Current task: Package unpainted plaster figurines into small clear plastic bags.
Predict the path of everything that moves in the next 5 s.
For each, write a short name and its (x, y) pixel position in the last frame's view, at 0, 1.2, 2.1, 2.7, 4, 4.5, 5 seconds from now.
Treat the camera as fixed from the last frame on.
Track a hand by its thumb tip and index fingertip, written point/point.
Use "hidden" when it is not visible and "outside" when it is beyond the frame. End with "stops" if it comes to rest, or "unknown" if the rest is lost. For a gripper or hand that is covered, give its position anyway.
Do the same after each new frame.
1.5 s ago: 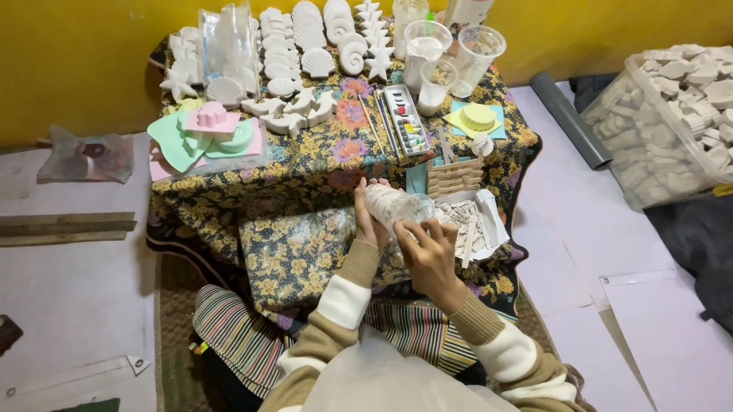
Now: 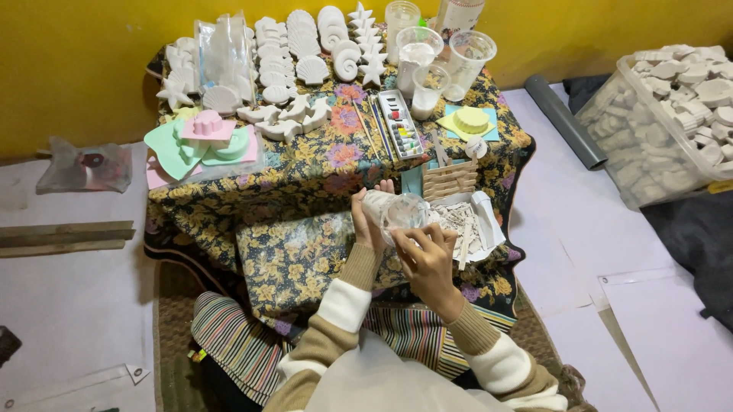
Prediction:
clear plastic cup with plaster residue: (395, 213) (391, 214) (423, 212) (454, 200) (458, 206) (456, 210) (457, 212)
small plaster-coated spoon: (401, 228) (397, 227) (433, 231) hidden hidden hidden hidden
left hand: (368, 187)/(379, 181) (365, 186)/(374, 187) (405, 174)/(420, 180) (481, 194)/(456, 155) (483, 205)/(474, 175) (481, 219)/(465, 171) (480, 221)/(470, 194)
right hand: (397, 238)/(392, 234) (402, 236)/(394, 230) (439, 240)/(431, 232) (481, 245)/(485, 239) (482, 239)/(483, 232) (460, 212)/(477, 195) (453, 209)/(465, 211)

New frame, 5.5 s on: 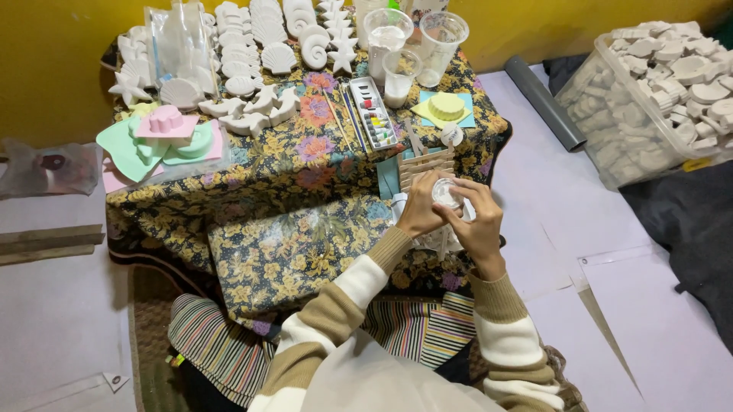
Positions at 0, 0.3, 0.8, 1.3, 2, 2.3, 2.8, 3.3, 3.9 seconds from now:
clear plastic cup with plaster residue: (446, 203) (447, 202) (447, 202) (443, 203) (443, 205) (439, 202) (440, 202) (437, 201) (466, 191)
left hand: (466, 210)/(454, 183) (465, 211)/(454, 183) (461, 209)/(452, 182) (461, 209)/(454, 185) (461, 209)/(457, 181) (463, 204)/(455, 178) (459, 208)/(450, 176) (455, 201)/(449, 173) (451, 200)/(450, 165)
right hand: (434, 204)/(451, 190) (435, 203)/(453, 190) (436, 201)/(447, 199) (445, 203)/(453, 180) (459, 198)/(461, 184) (457, 207)/(461, 187) (441, 205)/(458, 189) (444, 207)/(458, 183) (463, 180)/(481, 157)

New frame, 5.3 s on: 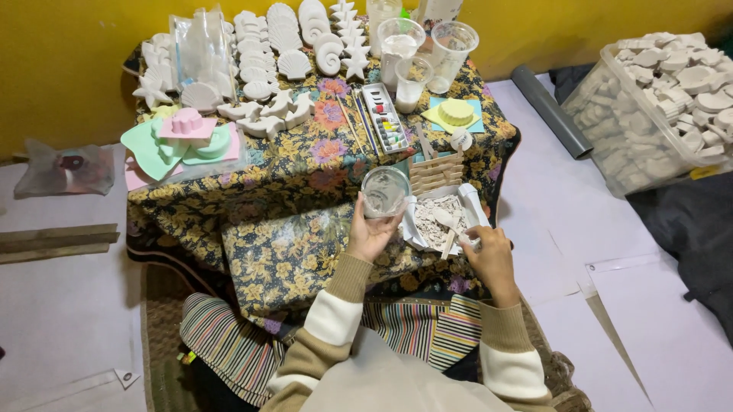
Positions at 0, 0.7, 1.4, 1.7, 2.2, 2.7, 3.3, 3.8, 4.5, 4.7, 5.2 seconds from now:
clear plastic cup with plaster residue: (384, 193) (369, 199) stops
small plaster-coated spoon: (454, 227) (440, 232) (426, 236) (426, 238) (429, 243) (428, 247) (428, 242) (429, 249) stops
flat wooden stick: (450, 237) (439, 255) (462, 247) (477, 230) (443, 242) (445, 238) (448, 233) stops
left hand: (360, 193)/(385, 198) (416, 248)/(428, 248) (432, 244)/(428, 246) (429, 247)/(428, 253) (427, 247)/(429, 259) (423, 248)/(427, 260) (429, 251)/(428, 257) (428, 251)/(429, 258) (426, 253)/(426, 257) (427, 251)/(428, 255) (429, 254)/(428, 263)
right hand: (459, 246)/(466, 236) (440, 252)/(445, 243) (452, 255)/(449, 246) (499, 239)/(491, 233) (442, 244)/(440, 243) (450, 238)/(450, 240) (444, 240)/(442, 241) (441, 244)/(440, 245) (446, 240)/(446, 241) stops

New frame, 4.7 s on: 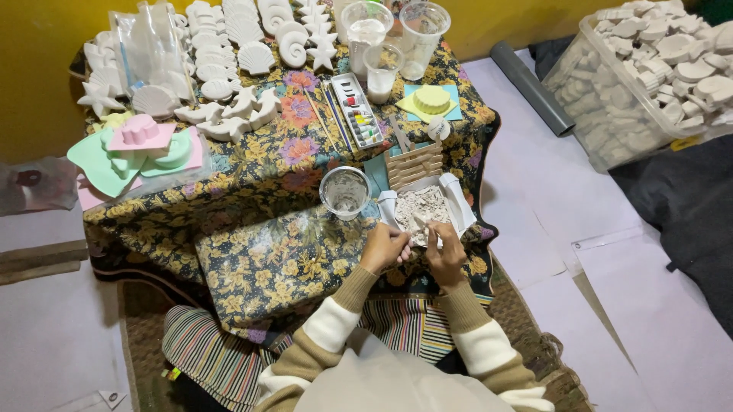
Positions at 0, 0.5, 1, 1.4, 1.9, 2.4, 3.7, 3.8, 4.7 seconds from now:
flat wooden stick: (425, 227) (427, 228) (433, 226) (430, 229) (464, 220) (432, 231) (432, 232) (434, 221) (443, 218)
right hand: (428, 226)/(427, 227) (428, 224)/(426, 227) (436, 224)/(434, 224) (432, 228)/(430, 228) (482, 219)/(480, 221) (432, 237)/(428, 237) (436, 229)/(431, 232) (440, 222)/(436, 224) (450, 215)/(450, 217)

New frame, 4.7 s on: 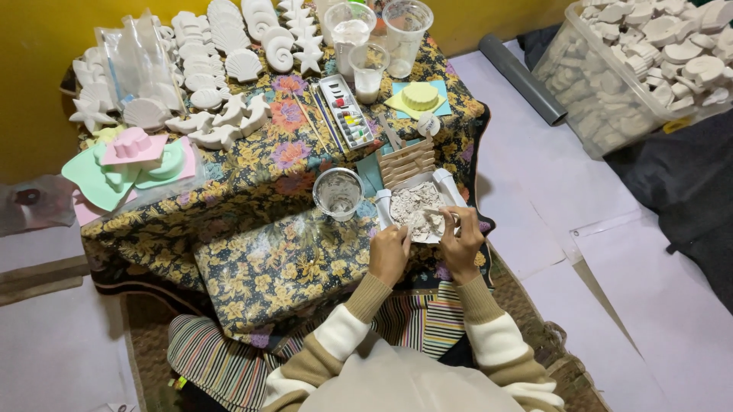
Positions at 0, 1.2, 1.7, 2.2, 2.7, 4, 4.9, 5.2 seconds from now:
flat wooden stick: (439, 213) (428, 228) (430, 228) (438, 218) (440, 219) (440, 222) (437, 227) (425, 236)
right hand: (445, 210)/(445, 211) (436, 227)/(433, 229) (437, 231)/(436, 233) (445, 215)/(444, 215) (447, 212)/(446, 214) (450, 220)/(448, 221) (440, 225)/(438, 225) (431, 237)/(429, 240)

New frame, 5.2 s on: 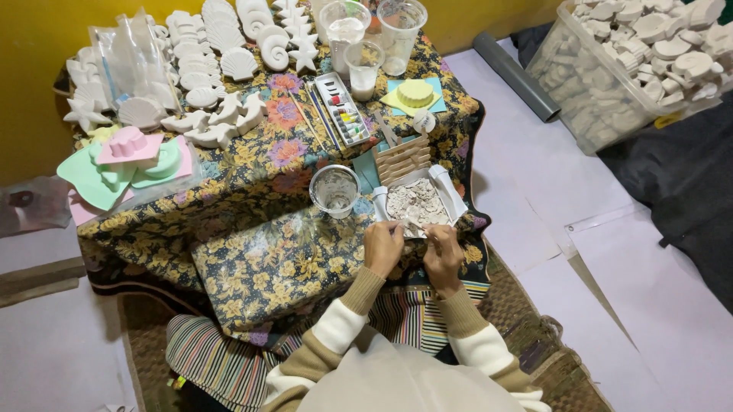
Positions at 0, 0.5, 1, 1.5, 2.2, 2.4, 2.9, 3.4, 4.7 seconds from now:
small plaster-coated spoon: (409, 227) (409, 228) (407, 227) (404, 212) (409, 223) (409, 221) (407, 222) (405, 224) (409, 232)
flat wooden stick: (421, 229) (432, 227) (415, 225) (461, 215) (418, 216) (425, 212) (423, 218) (418, 219) (438, 227)
right hand: (428, 229)/(426, 233) (439, 223)/(439, 224) (418, 234)/(416, 235) (476, 220)/(475, 219) (418, 225)/(413, 222) (430, 219)/(426, 219) (429, 224)/(427, 225) (424, 228)/(420, 230) (445, 234)/(445, 232)

